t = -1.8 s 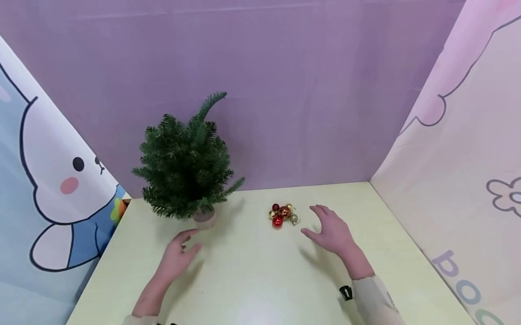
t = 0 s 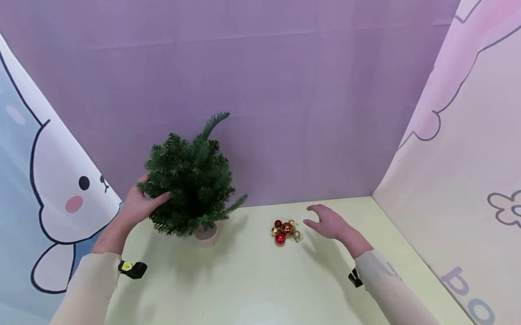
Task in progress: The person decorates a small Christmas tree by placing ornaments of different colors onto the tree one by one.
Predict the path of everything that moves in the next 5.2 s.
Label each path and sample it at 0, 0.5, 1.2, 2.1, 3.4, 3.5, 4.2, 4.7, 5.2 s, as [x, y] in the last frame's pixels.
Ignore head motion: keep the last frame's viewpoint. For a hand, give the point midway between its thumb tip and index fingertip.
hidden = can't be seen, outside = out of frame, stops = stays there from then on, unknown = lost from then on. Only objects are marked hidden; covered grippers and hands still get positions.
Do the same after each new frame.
shiny copper ball ornament: [287, 228] [287, 228] [287, 228] [287, 228] [283, 236] [284, 236] [286, 235] [282, 235] [276, 231]
left hand: [156, 182] [158, 180] [159, 179] [161, 178] [148, 156] [148, 156] stops
right hand: [304, 215] [295, 223] [291, 234] [291, 240] [282, 239] [282, 239] [284, 237] [279, 237] [272, 233]

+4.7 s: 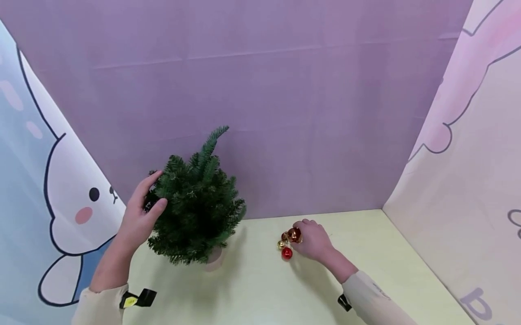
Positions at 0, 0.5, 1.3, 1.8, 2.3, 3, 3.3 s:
shiny copper ball ornament: [295, 235] [293, 231] [274, 217] [254, 206] [238, 202] [222, 192] [219, 190]
right hand: [292, 237] [289, 234] [269, 218] [247, 208] [231, 205] [213, 194] [210, 193]

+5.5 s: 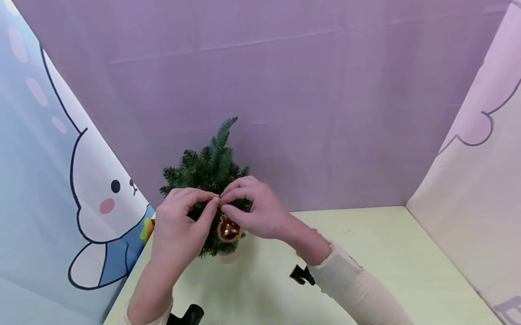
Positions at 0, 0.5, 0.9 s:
shiny copper ball ornament: [229, 229] [230, 214] [225, 217]
right hand: [219, 208] [217, 196] [221, 194]

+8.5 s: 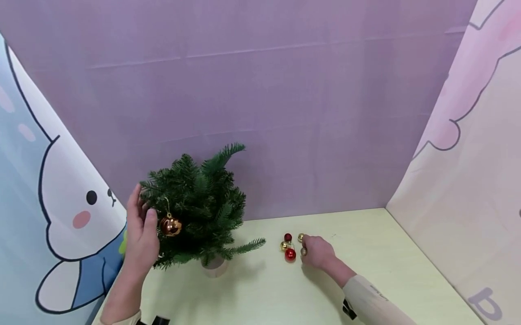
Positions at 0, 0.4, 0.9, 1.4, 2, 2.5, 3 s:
glittery pale gold ball ornament: [304, 251] [301, 248] [295, 243] [288, 237] [276, 220] [267, 222] [250, 219]
left hand: [143, 197] [139, 188] [140, 186] [140, 187] [139, 189] stops
right hand: [303, 254] [301, 252] [296, 247] [286, 239] [271, 224] [260, 225] [244, 222]

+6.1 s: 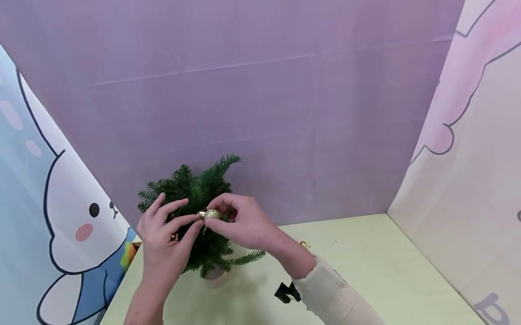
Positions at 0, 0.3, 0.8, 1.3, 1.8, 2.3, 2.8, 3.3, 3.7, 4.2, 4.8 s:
glittery pale gold ball ornament: [212, 216] [212, 217] [212, 220] [219, 225] [214, 234] [209, 243] [207, 240] [207, 234] [206, 235] [205, 236] [207, 240]
right hand: [204, 217] [204, 219] [204, 221] [210, 227] [203, 234] [200, 232] [201, 221] [202, 217] [203, 217] [200, 218] [206, 224]

